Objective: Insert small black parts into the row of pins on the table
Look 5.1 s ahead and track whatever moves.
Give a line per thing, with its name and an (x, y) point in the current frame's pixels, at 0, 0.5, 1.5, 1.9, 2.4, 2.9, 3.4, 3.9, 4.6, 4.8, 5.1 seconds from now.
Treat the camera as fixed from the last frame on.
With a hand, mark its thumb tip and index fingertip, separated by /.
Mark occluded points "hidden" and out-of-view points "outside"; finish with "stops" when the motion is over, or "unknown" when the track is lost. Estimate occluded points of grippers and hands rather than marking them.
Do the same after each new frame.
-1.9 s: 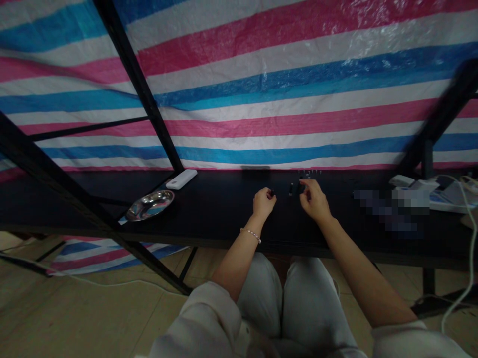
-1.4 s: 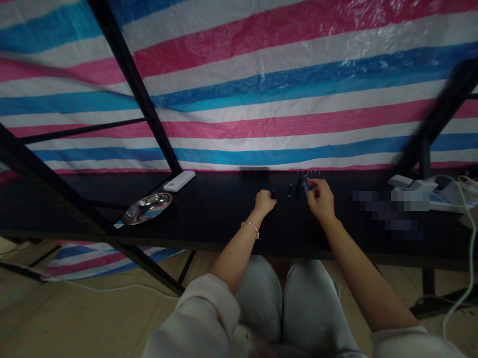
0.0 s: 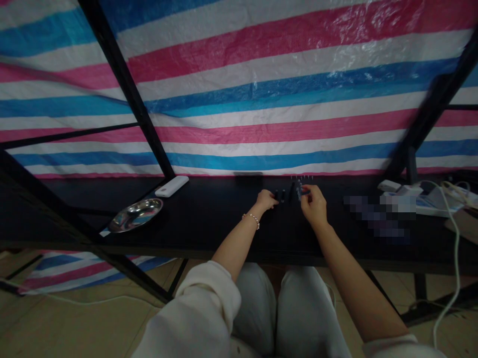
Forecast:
small black cylindrical part: hidden hidden hidden hidden hidden (291, 188) (292, 188) (274, 194) stops
small metal screw: hidden hidden hidden (300, 198) (298, 197) (300, 197) (301, 195) (285, 195) stops
left hand: (278, 204)/(277, 201) (272, 208)/(271, 207) (272, 204)/(273, 205) (272, 203)/(273, 205) (287, 208)/(287, 209) (292, 205)/(291, 189) (296, 198)/(296, 198) (278, 192)/(275, 193) (274, 190)/(272, 193) stops
right hand: (305, 196)/(301, 187) (305, 196)/(301, 187) (303, 201)/(312, 195) (301, 202)/(306, 200) (298, 199)/(301, 200) (299, 198)/(300, 200) (300, 196)/(301, 199) (287, 200)/(284, 197) stops

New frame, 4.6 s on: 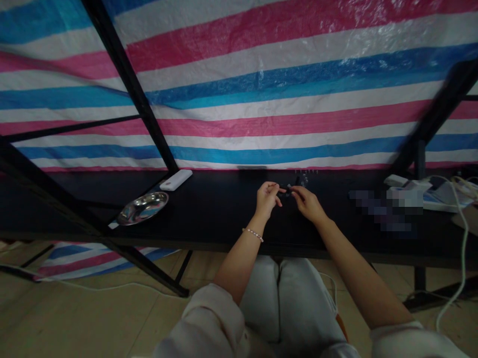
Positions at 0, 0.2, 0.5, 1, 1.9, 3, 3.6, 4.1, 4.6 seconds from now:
small black cylindrical part: (278, 189) (278, 189) (278, 189) (279, 189) (282, 194) (273, 189) (278, 194) (265, 196) (264, 193)
left hand: (279, 184)/(277, 187) (280, 184)/(277, 187) (279, 183)/(277, 187) (279, 184)/(276, 186) (292, 194)/(288, 195) (284, 186)/(280, 187) (290, 199)/(288, 195) (274, 202)/(271, 201) (270, 200)/(266, 199)
right hand: (293, 194)/(288, 189) (294, 194)/(289, 189) (296, 193)/(289, 189) (297, 193)/(289, 188) (296, 195)/(289, 195) (298, 195)/(293, 182) (290, 198)/(285, 202) (289, 197)/(285, 201) (302, 191)/(297, 195)

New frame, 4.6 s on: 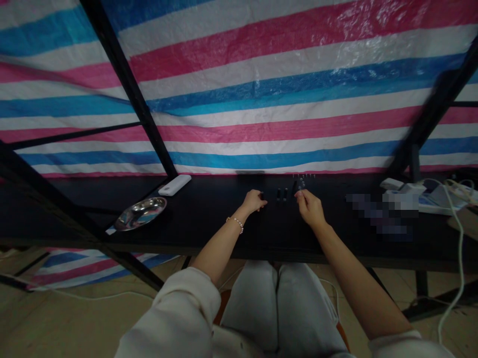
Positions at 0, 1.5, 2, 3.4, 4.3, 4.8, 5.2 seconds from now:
left hand: (268, 204)/(264, 204) (269, 205)/(268, 207) (269, 205)/(268, 207) (298, 201)/(294, 185) (293, 193)/(291, 186) (292, 195)/(289, 186) (299, 194)/(297, 195)
right hand: (299, 194)/(294, 198) (297, 196)/(297, 204) (305, 200)/(305, 202) (302, 195)/(303, 196) stops

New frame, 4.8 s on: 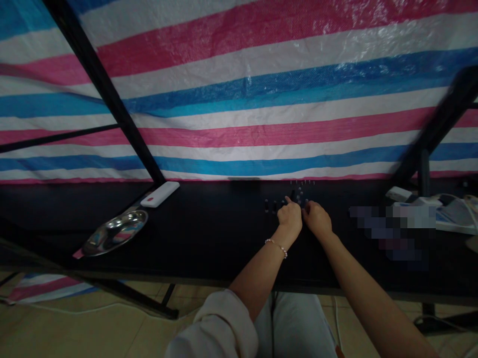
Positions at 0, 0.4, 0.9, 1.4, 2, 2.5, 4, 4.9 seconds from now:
small black cylindrical part: hidden (292, 198) (257, 203) (263, 209) (266, 210) (269, 211) (269, 214) (270, 217)
small metal screw: (306, 203) (307, 203) (308, 191) (282, 207) (282, 210) (281, 211) (280, 214) hidden
left hand: (291, 208)/(286, 197) (298, 207)/(296, 209) (262, 197)/(260, 209) (270, 208)/(271, 207) (268, 209)/(268, 206) (274, 213)/(276, 208) (277, 214)/(277, 213) (281, 219)/(279, 216)
right hand: (304, 210)/(305, 210) (304, 210)/(305, 211) (308, 199)/(306, 199) (289, 217)/(285, 210) (290, 215)/(283, 209) (288, 217)/(280, 212) (286, 218)/(283, 215) (281, 224)/(278, 223)

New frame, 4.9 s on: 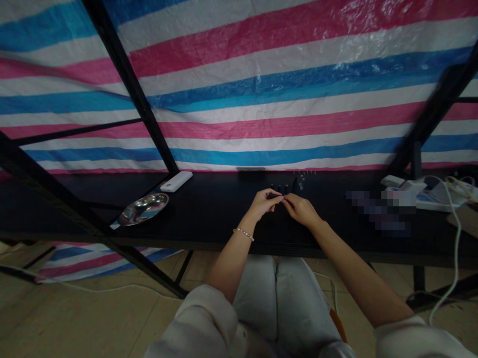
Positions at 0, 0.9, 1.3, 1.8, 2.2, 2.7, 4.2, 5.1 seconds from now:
small black cylindrical part: (275, 196) (259, 195) (261, 191) (266, 190) (266, 190) (266, 190) (266, 190) hidden
small black cylindrical part: hidden hidden hidden hidden (295, 184) (295, 184) (294, 184) (276, 196)
small metal screw: hidden hidden hidden hidden hidden hidden (291, 181) (280, 191)
left hand: (284, 197)/(282, 196) (264, 198)/(262, 201) (266, 198)/(264, 200) (273, 196)/(270, 196) (267, 199)/(263, 195) (260, 196)/(260, 198) (259, 194)/(260, 196) (280, 198)/(282, 192)
right hand: (284, 202)/(281, 202) (292, 196)/(288, 195) (293, 195)/(289, 195) (294, 195)/(290, 195) (303, 198)/(302, 199) (299, 190)/(302, 188) (294, 185)/(292, 184) (283, 192)/(277, 189)

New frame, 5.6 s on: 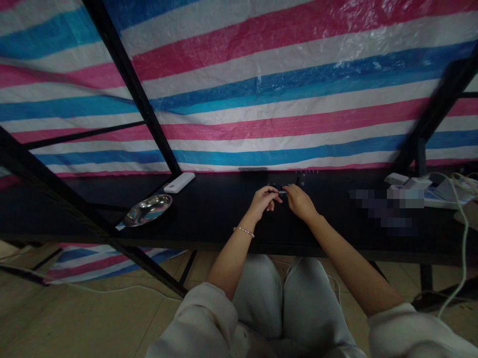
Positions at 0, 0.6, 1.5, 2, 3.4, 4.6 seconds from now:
right hand: (288, 194)/(280, 188) (289, 195)/(283, 188) (286, 199)/(278, 183) (284, 204)/(278, 183) (286, 193)/(283, 197) (283, 196)/(282, 201)

